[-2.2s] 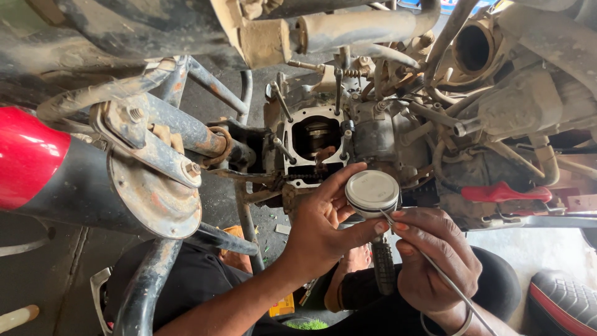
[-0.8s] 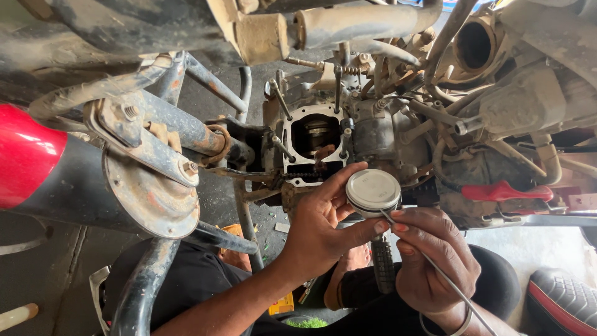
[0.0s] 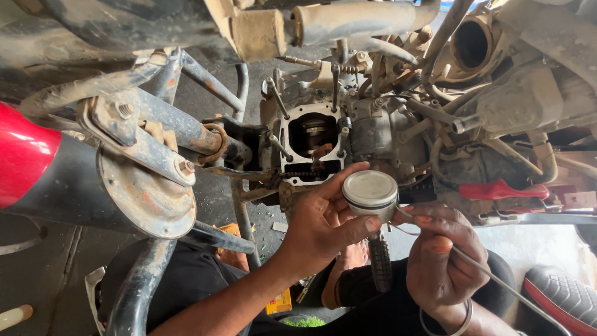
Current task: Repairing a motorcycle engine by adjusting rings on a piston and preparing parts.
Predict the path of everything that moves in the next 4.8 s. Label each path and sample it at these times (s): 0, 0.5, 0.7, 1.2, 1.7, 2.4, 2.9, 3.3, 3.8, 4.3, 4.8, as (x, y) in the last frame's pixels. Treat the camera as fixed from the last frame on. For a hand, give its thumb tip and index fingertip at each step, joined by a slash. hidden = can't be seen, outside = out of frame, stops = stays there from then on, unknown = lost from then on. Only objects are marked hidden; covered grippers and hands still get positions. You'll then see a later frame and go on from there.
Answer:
silver piston with rings: (370, 195) (371, 196) (371, 196) (371, 198) (369, 198) (384, 207) (384, 207) (376, 209) stops
thin hooked metal pick: (481, 268) (480, 268) (480, 269) (478, 270) (439, 249) (442, 244) (446, 246) (440, 248) stops
left hand: (374, 225)/(366, 164) (373, 225)/(367, 166) (373, 225)/(366, 166) (370, 221)/(364, 164) (365, 215)/(367, 168) (389, 262)/(384, 163) (379, 212)/(375, 162) (376, 213)/(367, 163) (374, 213)/(367, 165) (373, 213)/(365, 160) (373, 214)/(364, 160)
right hand: (444, 244)/(423, 221) (434, 234)/(420, 217) (433, 237)/(418, 221) (461, 260)/(446, 227) (407, 230)/(416, 209) (389, 231)/(422, 220) (386, 236)/(420, 223) (380, 238)/(415, 225) (378, 242)/(415, 223) stops

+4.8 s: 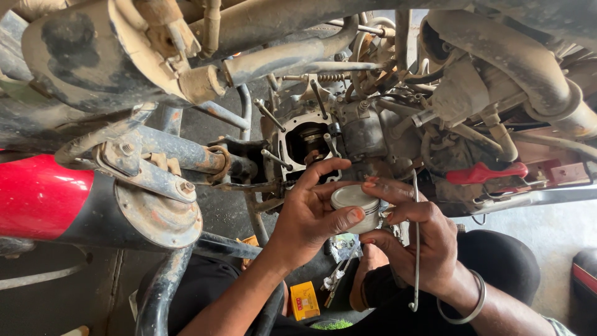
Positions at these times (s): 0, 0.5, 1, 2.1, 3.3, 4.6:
silver piston with rings: (355, 207) (366, 205) (374, 207) (368, 205) (367, 209) (362, 206)
thin hooked metal pick: (417, 239) (427, 237) (443, 238) (439, 245) (440, 248) (440, 250)
left hand: (353, 213)/(347, 165) (340, 208)/(350, 163) (345, 211)/(352, 165) (347, 211)/(347, 176) (347, 214)/(346, 167) (344, 218)/(334, 151)
right hand: (363, 238)/(391, 217) (381, 227)/(402, 214) (397, 231)/(422, 211) (390, 225)/(425, 221) (387, 230)/(423, 225) (390, 234)/(423, 223)

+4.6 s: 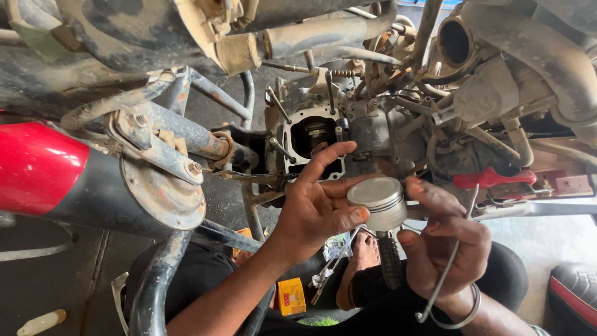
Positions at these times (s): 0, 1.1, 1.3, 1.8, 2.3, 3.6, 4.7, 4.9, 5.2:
thin hooked metal pick: (454, 253) (435, 247) (430, 248) (430, 247) (426, 243) (419, 243) (440, 247) (481, 262) (511, 293)
left hand: (361, 213)/(352, 145) (358, 197)/(363, 161) (356, 197)/(362, 162) (361, 197)/(369, 169) (365, 201)/(370, 176) (367, 202)/(370, 178) (372, 224)/(367, 171) (384, 237)/(373, 172) (394, 226)/(383, 163)
right hand: (404, 233)/(438, 224) (387, 240)/(426, 222) (382, 238)/(420, 222) (363, 241)/(426, 227) (360, 229)/(423, 222) (357, 218)/(416, 228) (392, 228)/(435, 216) (438, 231)/(481, 234) (485, 264)/(518, 268)

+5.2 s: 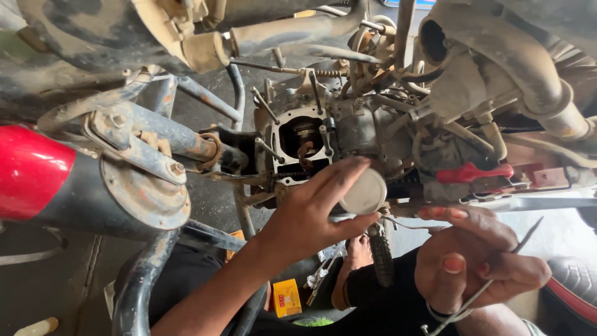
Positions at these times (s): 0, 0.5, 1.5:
silver piston with rings: (362, 192) (406, 149) (399, 147)
left hand: (375, 221)/(362, 159) (407, 182)/(419, 118) (406, 176)/(405, 117)

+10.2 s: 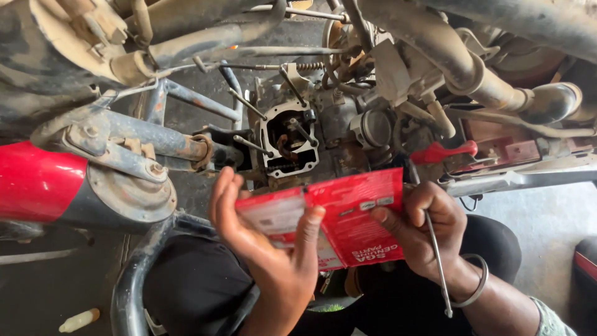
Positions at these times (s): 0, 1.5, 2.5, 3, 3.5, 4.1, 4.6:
thin hooked metal pick: (433, 238) (408, 244) (383, 263) (362, 266) (374, 249) (360, 275) (351, 282)
red spare parts packet: (325, 220) (335, 215) (331, 212) (334, 209) (320, 221) (335, 211) (340, 212)
left hand: (321, 212)/(231, 187) (293, 203)/(310, 207) (314, 213)/(316, 205) (319, 216)/(321, 210) (298, 219)/(299, 213) (313, 218)/(312, 212) (317, 226)/(324, 218)
right hand: (379, 211)/(419, 222) (360, 222)/(367, 216) (346, 241)/(339, 226) (328, 266)/(333, 246) (346, 219)/(351, 210) (324, 260)/(332, 250) (322, 255)/(326, 248)

